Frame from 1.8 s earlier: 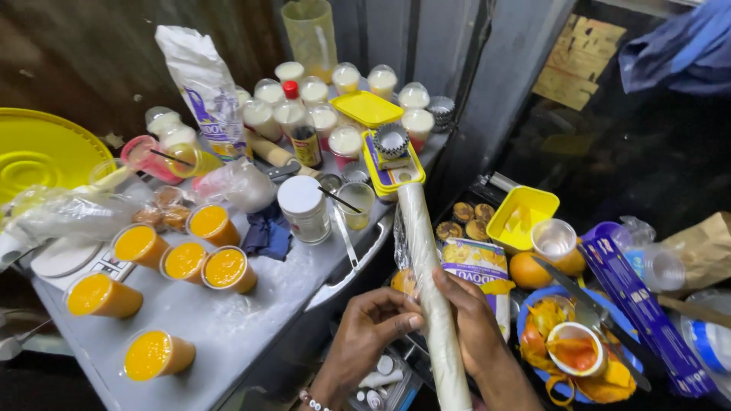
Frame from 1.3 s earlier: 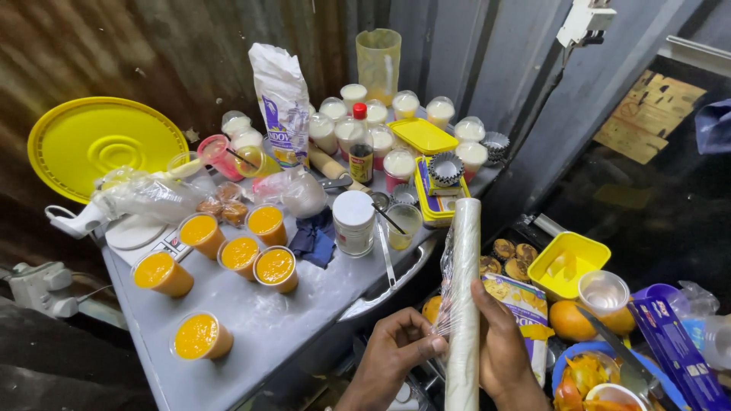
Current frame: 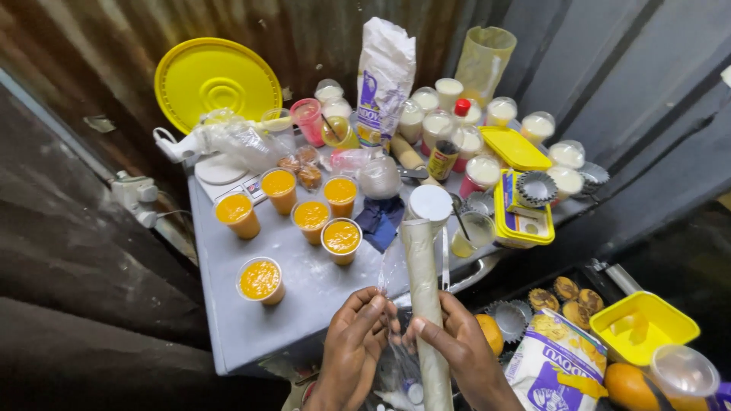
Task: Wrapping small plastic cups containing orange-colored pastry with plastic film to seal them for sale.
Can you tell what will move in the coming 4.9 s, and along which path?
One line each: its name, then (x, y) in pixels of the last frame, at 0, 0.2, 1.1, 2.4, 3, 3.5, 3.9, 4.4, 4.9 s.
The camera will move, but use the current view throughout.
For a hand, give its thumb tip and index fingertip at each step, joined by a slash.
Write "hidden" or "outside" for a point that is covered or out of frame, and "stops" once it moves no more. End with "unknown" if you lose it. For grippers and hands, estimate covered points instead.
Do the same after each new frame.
roll of plastic film: (427, 320) (392, 320) (288, 302) (293, 304) (289, 307) (289, 308) (286, 308) (283, 308) (280, 311)
left hand: (381, 300)/(383, 295) (347, 294)/(360, 291) (211, 286)/(224, 289) (227, 281)/(221, 270) (237, 276)/(240, 282) (235, 276)/(241, 284) (235, 287)/(241, 288) (244, 305)/(240, 296) (233, 310)/(244, 308)
right hand: (414, 320)/(412, 315) (377, 331)/(375, 316) (270, 279)/(279, 296) (284, 265)/(284, 289) (277, 265)/(281, 284) (279, 267)/(282, 286) (277, 267)/(279, 286) stops

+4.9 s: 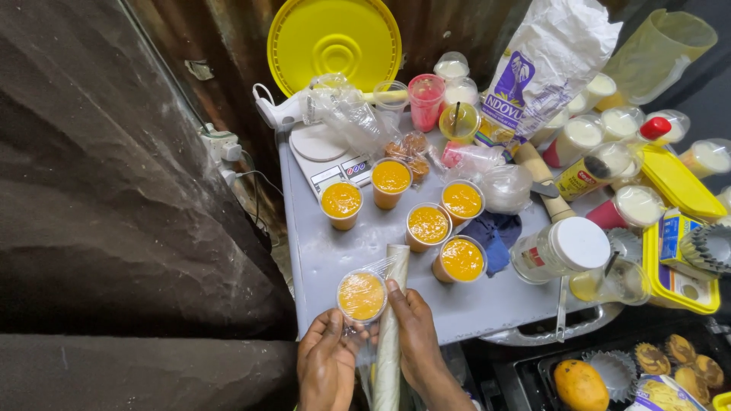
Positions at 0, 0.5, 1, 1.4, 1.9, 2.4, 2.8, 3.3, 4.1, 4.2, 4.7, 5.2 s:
left hand: (336, 316)/(345, 314) (361, 323)/(352, 319) (363, 323)/(360, 325) (367, 326)/(366, 326) (380, 324)/(381, 312) (375, 319)/(380, 316) (376, 318)/(381, 315) (378, 320)/(379, 318) (376, 315)/(385, 320) (374, 313)/(384, 317) (377, 321)/(388, 312) (377, 320)/(382, 307)
right hand: (389, 280)/(385, 302) (391, 281)/(393, 306) (394, 286)/(383, 305) (380, 315)/(374, 293) (380, 312)/(377, 292) (381, 314)/(383, 293) (386, 313)/(385, 293) (378, 327)/(383, 297) (377, 319)/(386, 299) (377, 315)/(387, 299) (382, 337)/(384, 307) (378, 337)/(381, 308)

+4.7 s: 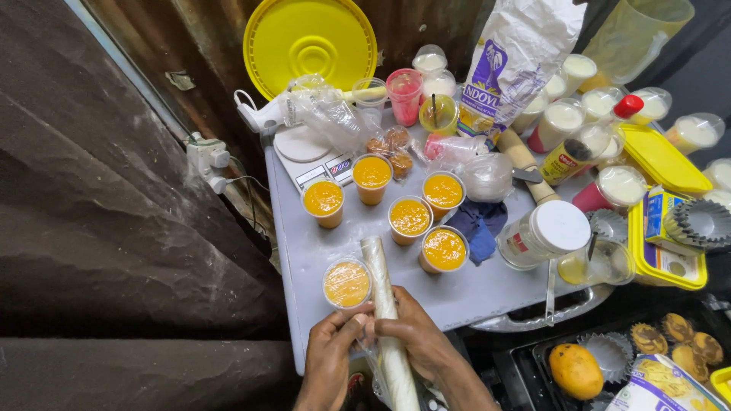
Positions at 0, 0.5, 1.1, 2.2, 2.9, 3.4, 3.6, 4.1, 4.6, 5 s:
left hand: (362, 315)/(374, 306) (363, 314)/(368, 301) (360, 313)/(366, 302) (349, 308)/(349, 312) (385, 289)/(380, 269) (384, 283)/(377, 274) (382, 281)/(378, 274) (378, 277)/(373, 276) stops
right hand: (366, 329)/(369, 300) (364, 330)/(367, 302) (378, 330)/(378, 304) (379, 319)/(383, 296) (386, 279)/(383, 296) (388, 278)/(380, 293) (390, 279)/(380, 292) (388, 283)/(377, 296) (389, 282)/(378, 294) (393, 291)/(380, 298)

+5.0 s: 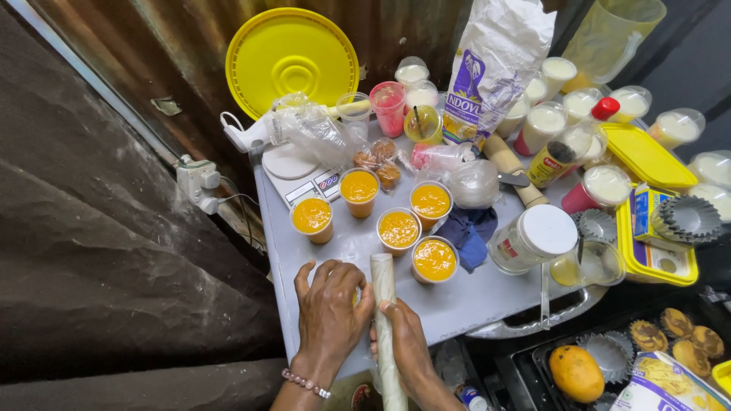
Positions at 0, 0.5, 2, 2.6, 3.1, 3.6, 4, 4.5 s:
roll of plastic film: (387, 336) (398, 336) (530, 267) (533, 284) (537, 282) (530, 269) (537, 284) (457, 259)
left hand: (367, 286)/(363, 289) (365, 287)/(362, 290) (370, 294)/(343, 255) (368, 301)/(341, 257) (363, 298)/(336, 258) (357, 295)/(329, 258) (355, 294)/(327, 257) (360, 314)/(322, 259)
right hand: (385, 304)/(373, 312) (403, 310)/(386, 319) (495, 275)/(499, 260) (478, 289)/(495, 259) (482, 292)/(497, 267) (471, 292)/(490, 270) (475, 291)/(492, 271) (399, 296)/(410, 279)

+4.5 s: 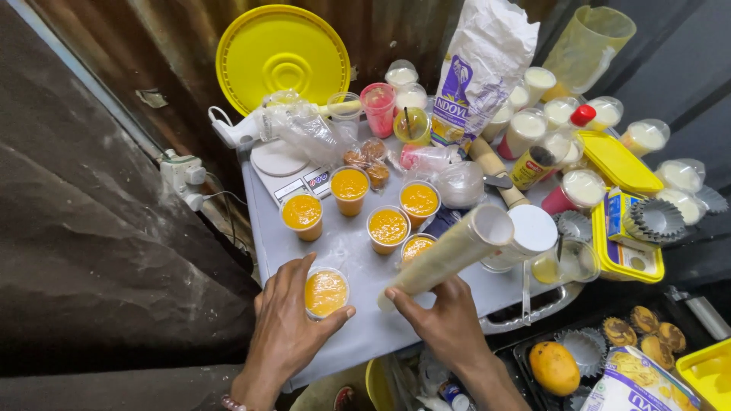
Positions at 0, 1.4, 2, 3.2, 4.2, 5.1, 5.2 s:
roll of plastic film: (445, 256) (351, 192) stops
left hand: (350, 309)/(312, 256) (322, 327)/(301, 313) (316, 321)/(312, 329) (288, 318)/(281, 331) (291, 316)/(286, 324) (296, 328)/(304, 321) (301, 331)/(309, 325)
right hand: (390, 291)/(400, 275) (354, 278)/(355, 269) (338, 261)/(344, 273) (342, 269)/(349, 288) (339, 295)/(341, 303) stops

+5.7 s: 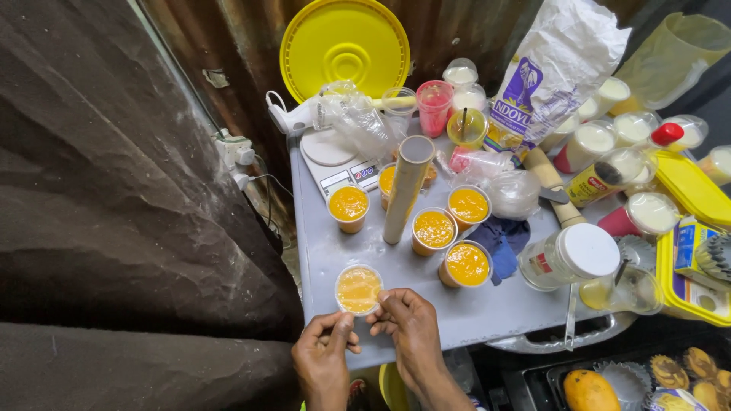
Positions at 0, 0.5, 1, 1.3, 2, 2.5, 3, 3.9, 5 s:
plastic cup of orange pastry: (359, 290) (359, 290) (359, 290) (359, 290) (359, 290) (359, 290) (354, 284) (354, 282) (376, 293)
left hand: (349, 316)/(350, 316) (348, 318)/(353, 325) (345, 318)/(346, 313) (340, 306)/(350, 312) (340, 305)/(335, 303) (342, 304)/(326, 282) (369, 315)/(328, 258) (351, 311)/(336, 267) (353, 252)/(351, 267)
right hand: (380, 292)/(379, 301) (380, 294)/(379, 303) (376, 297)/(374, 305) (374, 300)/(370, 308) (370, 297)/(379, 295) (368, 298)/(378, 292) (377, 311)/(374, 264) (368, 310)/(370, 256) (584, 347)/(572, 332)

